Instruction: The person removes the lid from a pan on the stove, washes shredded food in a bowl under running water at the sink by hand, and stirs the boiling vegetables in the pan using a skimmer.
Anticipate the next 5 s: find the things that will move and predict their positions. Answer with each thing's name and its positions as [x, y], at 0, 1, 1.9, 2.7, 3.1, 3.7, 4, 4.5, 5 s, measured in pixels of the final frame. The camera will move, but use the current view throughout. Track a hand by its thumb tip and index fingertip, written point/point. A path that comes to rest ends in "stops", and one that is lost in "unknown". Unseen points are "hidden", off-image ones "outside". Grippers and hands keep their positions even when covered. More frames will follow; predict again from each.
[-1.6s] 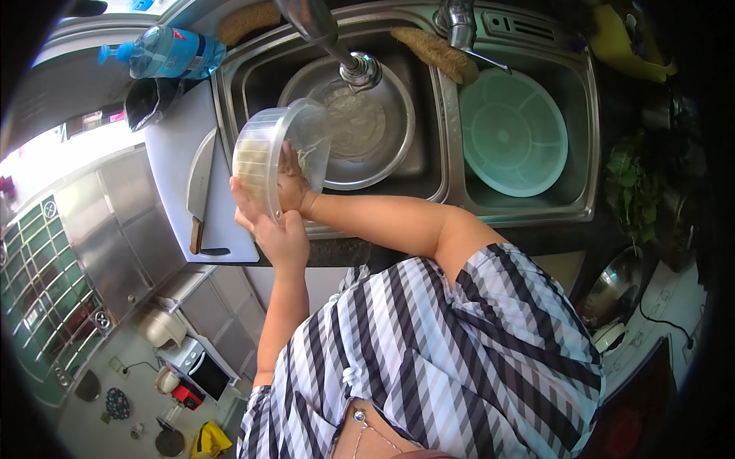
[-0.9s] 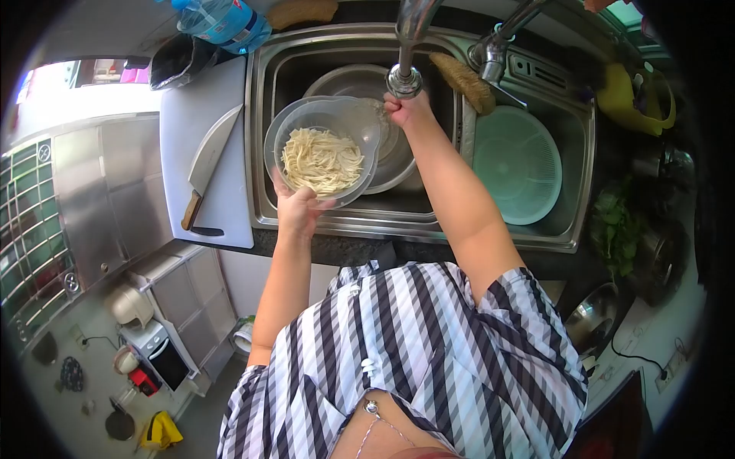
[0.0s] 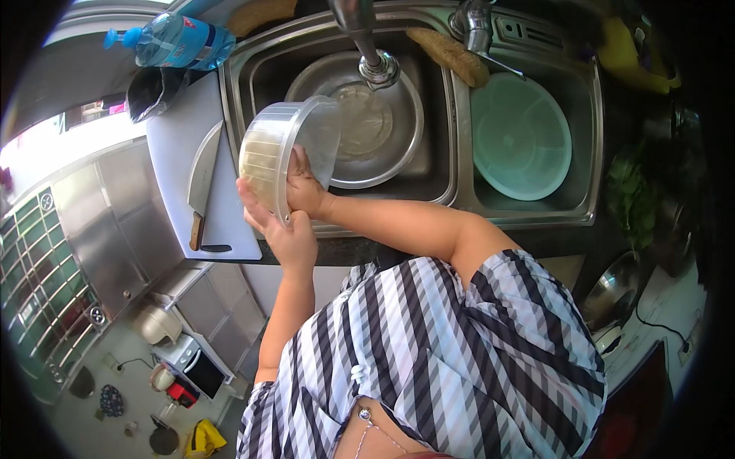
clear plastic bowl of shredded food: [287, 156] [283, 137] [284, 166] [291, 165] [293, 169] [320, 191] [322, 220] [358, 225] hidden
pink cloth: hidden hidden hidden hidden hidden [554, 369] [554, 369] [523, 299] [490, 268]
left hand: [291, 217]/[238, 181] [287, 188]/[259, 161] [288, 212]/[260, 186] [290, 212]/[264, 185] [288, 217]/[270, 190] [291, 239]/[290, 196] [293, 249]/[309, 211] [294, 230]/[341, 202] unknown
right hand: [266, 183]/[272, 147] [285, 158]/[290, 127] [375, 61]/[367, 61] [449, 71]/[441, 66] [416, 71]/[410, 76] [398, 165]/[388, 151] [451, 247]/[475, 241] [480, 342]/[494, 357] [463, 303]/[494, 318]

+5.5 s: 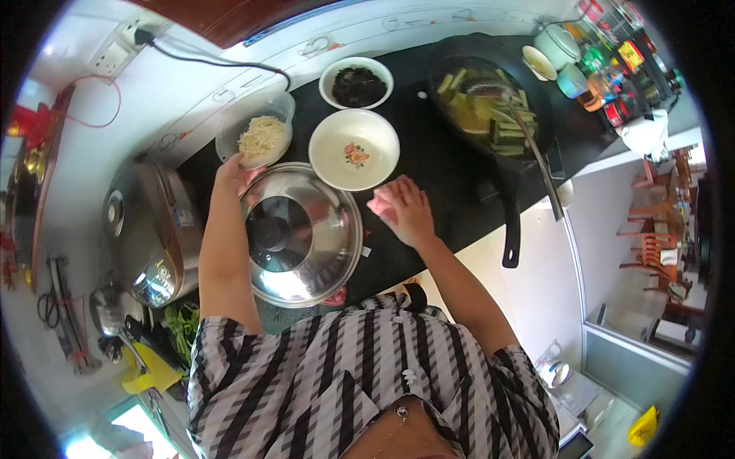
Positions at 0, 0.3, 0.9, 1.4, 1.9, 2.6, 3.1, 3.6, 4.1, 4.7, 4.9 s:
metal skimmer: [521, 129] [521, 129] [491, 123] [553, 130] [515, 112] [518, 70] [500, 98] [516, 107] [510, 105] [528, 95] [527, 111]
pink cloth: [385, 204] [405, 206] [401, 198] [414, 207] [414, 205] stops
left hand: [242, 152]/[251, 153] [216, 157]/[201, 150] [421, 207]/[419, 185] [430, 214]/[429, 206] [432, 200]/[424, 198] stops
right hand: [386, 215]/[384, 189] [437, 250]/[438, 236] [549, 185]/[555, 155] [647, 218]/[639, 187] [612, 181]/[602, 157] [583, 113]/[571, 100] [583, 132]/[566, 126] [613, 160]/[591, 143] [583, 148]/[567, 132] [589, 126]/[579, 118] [595, 137]/[582, 130]

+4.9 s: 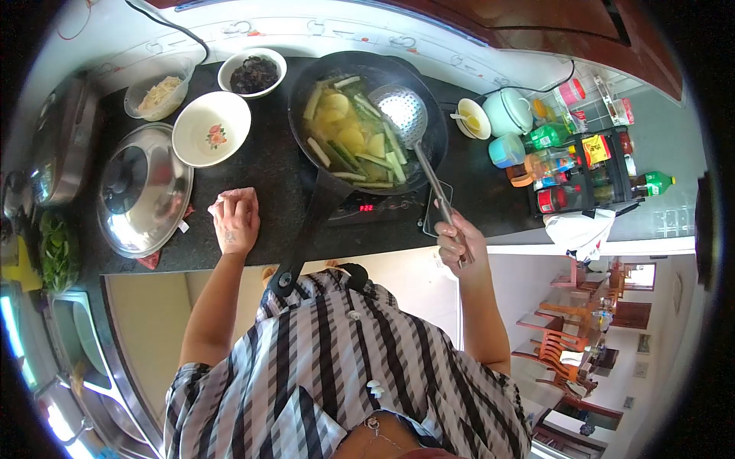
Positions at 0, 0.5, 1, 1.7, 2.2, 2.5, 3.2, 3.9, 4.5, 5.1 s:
metal skimmer: [424, 162] [419, 166] [391, 181] [449, 119] [403, 137] [401, 148] [441, 115] [403, 147] [412, 137] [347, 107]
right hand: [457, 216]/[442, 203] [449, 252]/[439, 225] [432, 265]/[421, 237] [457, 180]/[456, 162] [435, 195]/[422, 180] [436, 229]/[420, 205] [451, 188]/[451, 165] [439, 204]/[422, 190] [413, 221]/[426, 188] [381, 211]/[389, 171]

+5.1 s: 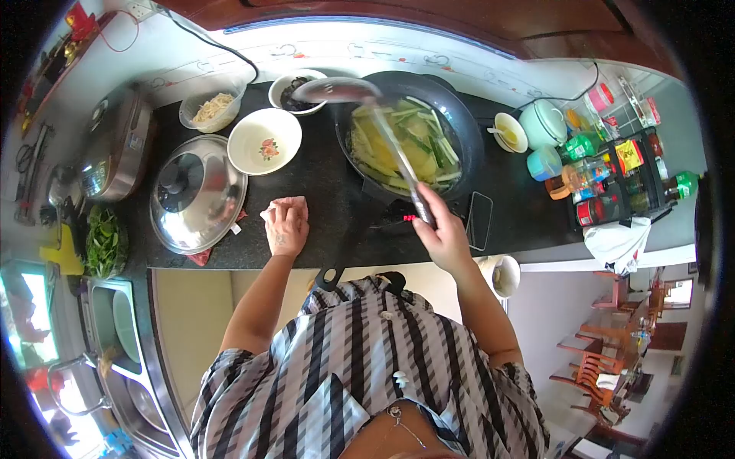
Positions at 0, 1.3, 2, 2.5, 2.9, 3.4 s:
metal skimmer: [385, 126] [274, 159] [268, 181] [267, 185] stops
left hand: [301, 220]/[296, 209] [293, 189]/[313, 185] [287, 220]/[289, 229] [290, 230]/[278, 226] [288, 226]/[278, 227] [293, 229]/[279, 222]
right hand: [417, 221]/[424, 184] [307, 212]/[307, 179] unknown

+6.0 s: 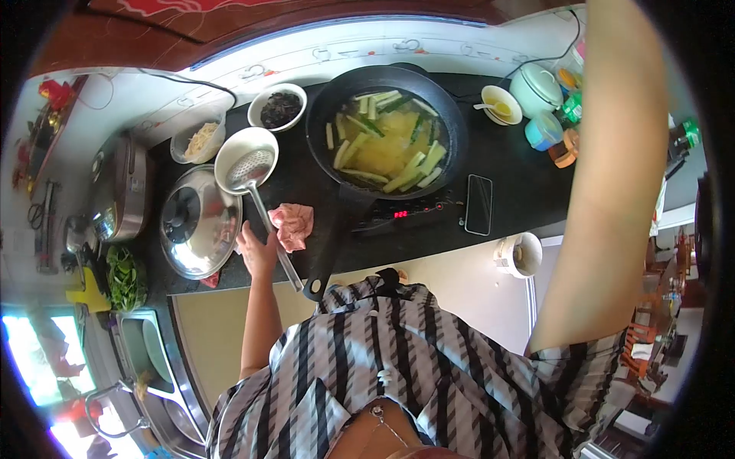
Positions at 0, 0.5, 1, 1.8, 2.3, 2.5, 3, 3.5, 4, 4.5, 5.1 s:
metal skimmer: [260, 205] [260, 205] [260, 205] [262, 206] [252, 205] [247, 204] [252, 151] [413, 119] [423, 123] [393, 160] [402, 178]

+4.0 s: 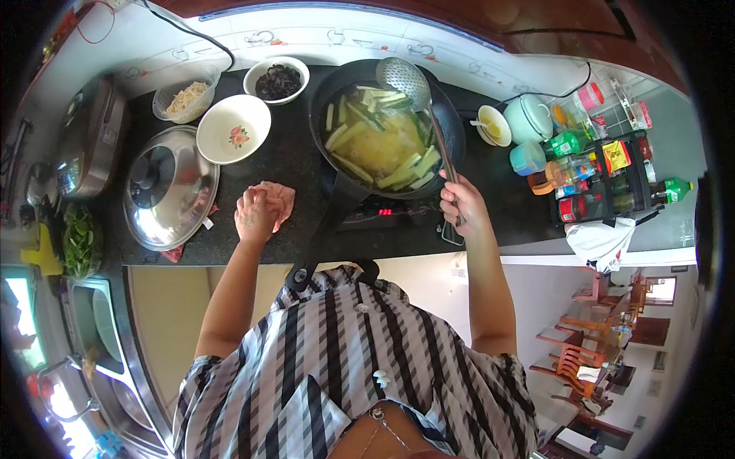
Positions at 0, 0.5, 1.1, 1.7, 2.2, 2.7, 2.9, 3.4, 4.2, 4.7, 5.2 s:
metal skimmer: [435, 126] [401, 157] [408, 178] [409, 178] [442, 161] [410, 197] [416, 175] [463, 128] [429, 164] [416, 164] [406, 173]
pink cloth: [273, 202] [275, 209] [275, 209] [275, 209] [275, 209] [274, 199] [270, 195] [259, 203] stops
left hand: [276, 211]/[265, 192] [267, 189]/[266, 177] [342, 117]/[333, 122] [342, 123]/[337, 127] [348, 119]/[348, 113] [280, 203]/[275, 189] [274, 199]/[273, 192] [265, 204]/[261, 201] [266, 204]/[260, 191] [266, 205]/[262, 197] [269, 207]/[263, 201]
right hand: [448, 184]/[442, 173] [435, 223]/[417, 211] [440, 249]/[422, 236] [441, 253]/[422, 238] [446, 251]/[438, 229] [438, 274]/[424, 257] [441, 251]/[431, 234] [472, 195]/[469, 182] [451, 233]/[436, 219] [442, 277]/[434, 248] [429, 254]/[421, 237]

